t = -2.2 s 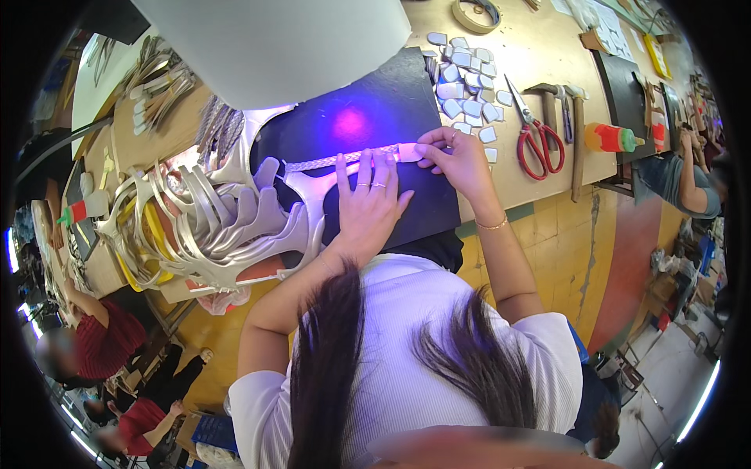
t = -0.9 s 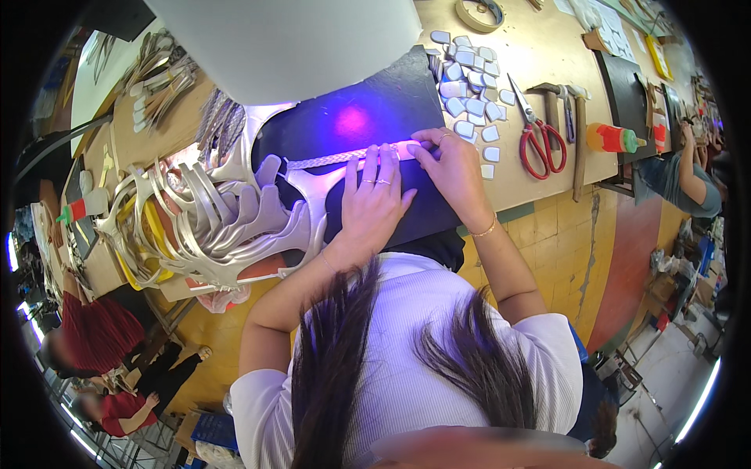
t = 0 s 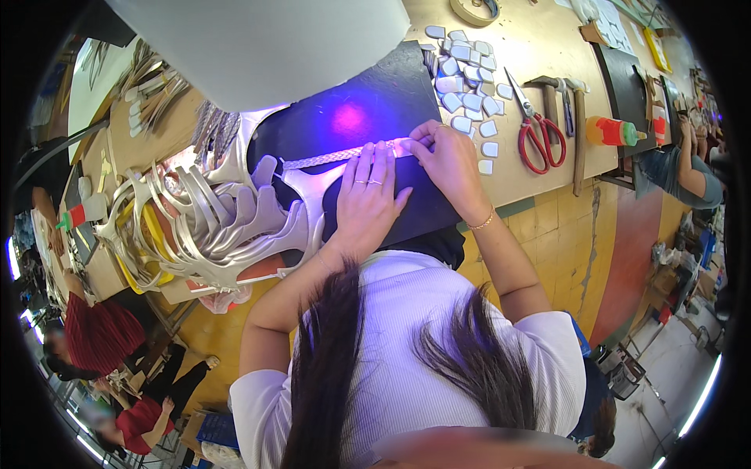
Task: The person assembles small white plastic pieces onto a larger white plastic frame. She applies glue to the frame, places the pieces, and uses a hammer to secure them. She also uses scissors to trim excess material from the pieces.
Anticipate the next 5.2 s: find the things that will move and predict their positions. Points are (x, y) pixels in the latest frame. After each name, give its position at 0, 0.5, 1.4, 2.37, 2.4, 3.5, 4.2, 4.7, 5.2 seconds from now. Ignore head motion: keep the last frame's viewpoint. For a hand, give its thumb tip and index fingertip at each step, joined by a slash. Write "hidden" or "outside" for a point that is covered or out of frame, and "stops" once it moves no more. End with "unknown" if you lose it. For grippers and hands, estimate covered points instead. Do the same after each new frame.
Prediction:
hammer with long wooden handle: (580, 129) (580, 129) (580, 129) (580, 129) (580, 129) (584, 125) (563, 117) (574, 133) (574, 130)
bunch of silver-white sandal frames: hidden hidden hidden hidden hidden hidden (197, 10) (170, 53) (143, 114)
left hand: (405, 189)/(390, 151) (406, 190)/(398, 151) (404, 190)/(398, 156) (400, 189)/(397, 157) (401, 189)/(398, 156) (403, 182)/(398, 149) (104, 64)/(143, 31) (102, 32)/outside (53, 104)/(97, 39)
right hand: (409, 143)/(416, 141) (429, 127)/(429, 122) (425, 158)/(400, 143) (546, 96)/(558, 99) (546, 94)/(559, 98) (579, 106)/(583, 105) (551, 111)/(562, 98) (562, 131)/(573, 119) (564, 124)/(573, 115)

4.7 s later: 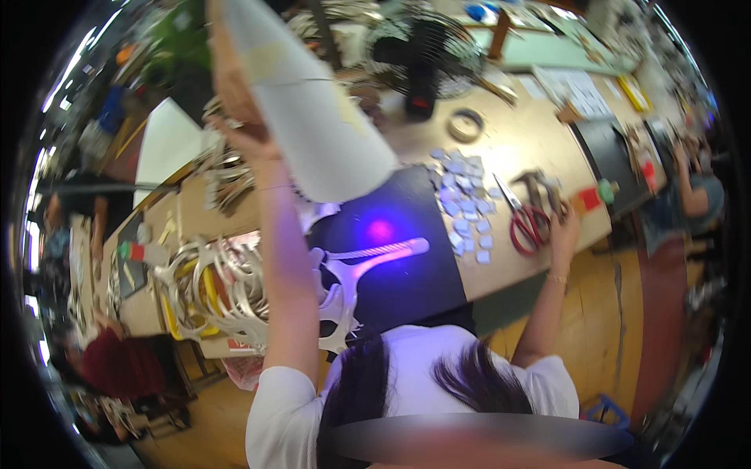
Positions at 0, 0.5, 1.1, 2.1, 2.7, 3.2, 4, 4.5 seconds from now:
glue bottle with red band and green cap: (590, 198) (590, 198) (590, 198) (590, 198) (590, 198) (590, 198) (593, 186) (516, 176)
bunch of silver-white sandal frames: (256, 156) (242, 192) (297, 278) (396, 244) (372, 246) (358, 288) (365, 265) (368, 271)
left hand: (207, 117)/(232, 93) (174, 150)/(209, 123) (306, 340)/(330, 328) (316, 288)/(306, 207) (344, 262)/(346, 196) (336, 257)/(352, 247) (346, 256)/(361, 253) (358, 279)/(341, 264)
right hand: (553, 214)/(561, 200) (556, 207)/(564, 197) (501, 193)/(506, 181) (453, 249)/(444, 228) (422, 261)/(412, 243) (489, 235)/(483, 240) (606, 189)/(588, 170) (490, 191)/(520, 154)

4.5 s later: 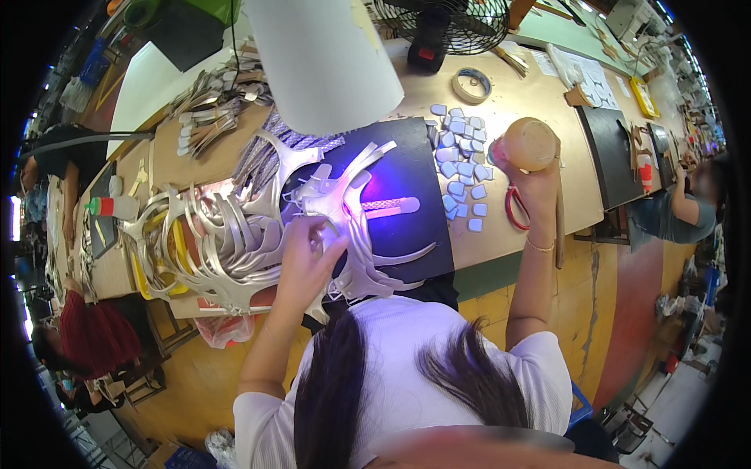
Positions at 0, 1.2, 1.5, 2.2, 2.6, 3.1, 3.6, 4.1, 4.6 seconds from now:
glue bottle with red band and green cap: (526, 147) (453, 111) (440, 113) (436, 116) (437, 117) (439, 117) (436, 126) (506, 133) (507, 134)
silver-white sandal frame: hidden (321, 209) (319, 213) (319, 218) (317, 219) (317, 218) (317, 220) (208, 271) (210, 279)
left hand: (341, 237)/(322, 219) (367, 152)/(369, 154) (372, 156)/(369, 147) (371, 156)/(370, 146) (372, 152)/(368, 148) (370, 152)/(370, 141) (367, 152)/(370, 145) (201, 270)/(201, 254) (172, 238)/(173, 241)
right hand: (494, 157)/(531, 125) (466, 126)/(463, 94) (436, 132)/(449, 94) (420, 133)/(449, 94) (419, 132)/(450, 93) (421, 132)/(451, 96) (429, 140)/(445, 100) (541, 128)/(509, 109) (544, 129)/(509, 111)

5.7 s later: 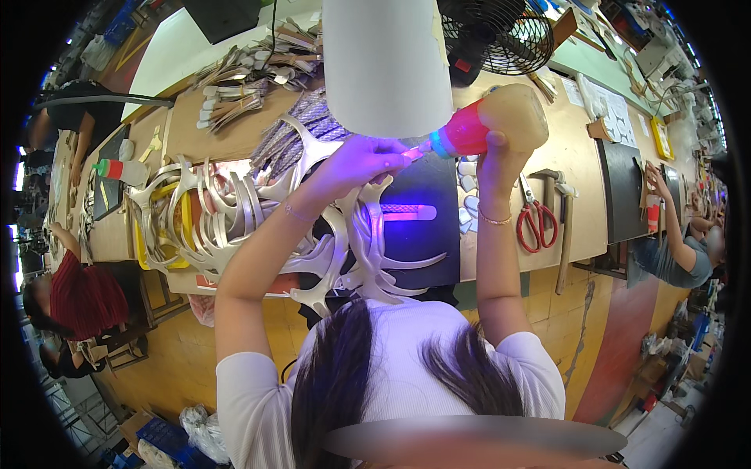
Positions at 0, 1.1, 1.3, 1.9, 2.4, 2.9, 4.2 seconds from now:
glue bottle with red band and green cap: (487, 124) (506, 132) (489, 132) (482, 133) (531, 148) (534, 145) (490, 135)
silver-white sandal frame: (347, 211) (342, 223) (342, 223) (341, 225) (315, 260) (219, 275) hidden
left hand: (411, 160)/(409, 164) (401, 160)/(403, 164) (403, 165)/(403, 169) (405, 167)/(406, 171) (350, 207)/(359, 194) (179, 237)/(183, 227) (414, 151)/(411, 150)
right hand: (484, 132)/(501, 102) (527, 139)/(511, 105) (495, 143)/(509, 104) (477, 140)/(494, 104) (564, 149)/(533, 121) (563, 144)/(541, 123) (490, 134)/(499, 121)

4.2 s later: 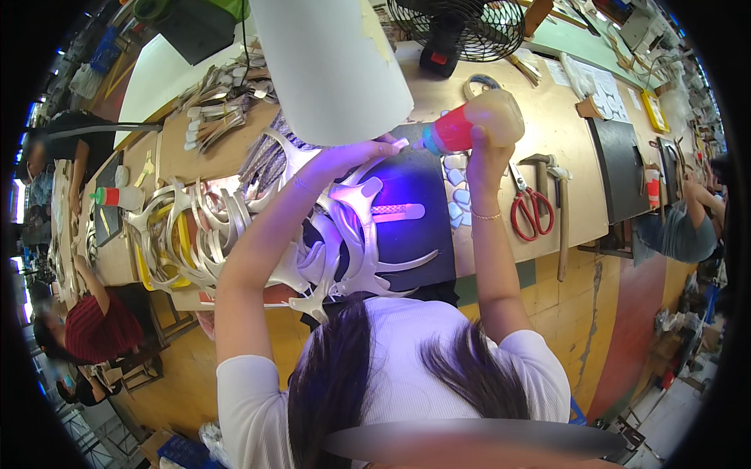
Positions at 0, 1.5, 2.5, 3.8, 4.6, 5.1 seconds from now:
glue bottle with red band and green cap: (471, 125) (531, 141) (546, 168) (510, 192) (547, 187) (424, 206)
silver-white sandal frame: (343, 193) (342, 229) (345, 242) (393, 260) (314, 234) (301, 241)
left hand: (398, 150)/(395, 149) (384, 197)/(389, 176) (395, 296)/(407, 283) (428, 241)/(436, 239) (227, 210)/(253, 185) (226, 229)/(248, 196)
right hand: (470, 124)/(480, 111) (568, 140)/(534, 112) (583, 170)/(553, 142) (505, 212)/(518, 155) (583, 186)/(528, 150) (439, 158)/(390, 184)

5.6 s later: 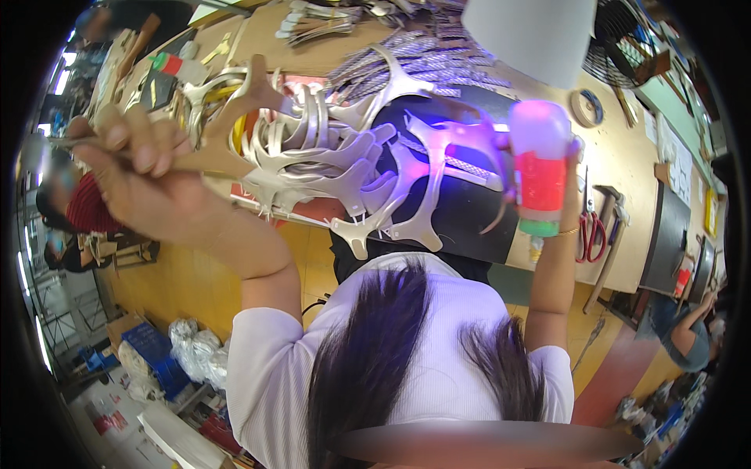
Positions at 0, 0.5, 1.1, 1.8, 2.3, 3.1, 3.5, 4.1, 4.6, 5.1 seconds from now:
glue bottle with red band and green cap: (541, 170) (579, 181) (487, 231) (534, 240) (614, 152) (614, 152) (634, 184) (621, 164) (623, 180) (627, 191)
silver-white sandal frame: (223, 147) (282, 172) hidden hidden hidden hidden hidden hidden hidden hidden
silver-white sandal frame: hidden hidden (450, 139) (450, 183) (431, 182) (434, 174) (353, 147) (302, 168) hidden hidden
left hand: (73, 172)/(75, 131) (285, 105)/(278, 95) (480, 109)/(474, 101) (528, 163)/(528, 152) (525, 158)/(518, 156) (525, 151)/(520, 150) (300, 66)/(321, 46) (283, 112)/(279, 105) (369, 89)/(351, 62) (480, 142)/(473, 121)
right hand: (582, 141)/(513, 127) (616, 170)/(559, 133) (510, 272)/(487, 207) (535, 275)/(537, 194) (620, 179)/(635, 131) (613, 176)/(636, 131) (666, 209)/(654, 157) (653, 180)/(636, 140) (657, 194)/(639, 157) (658, 206)/(638, 169)

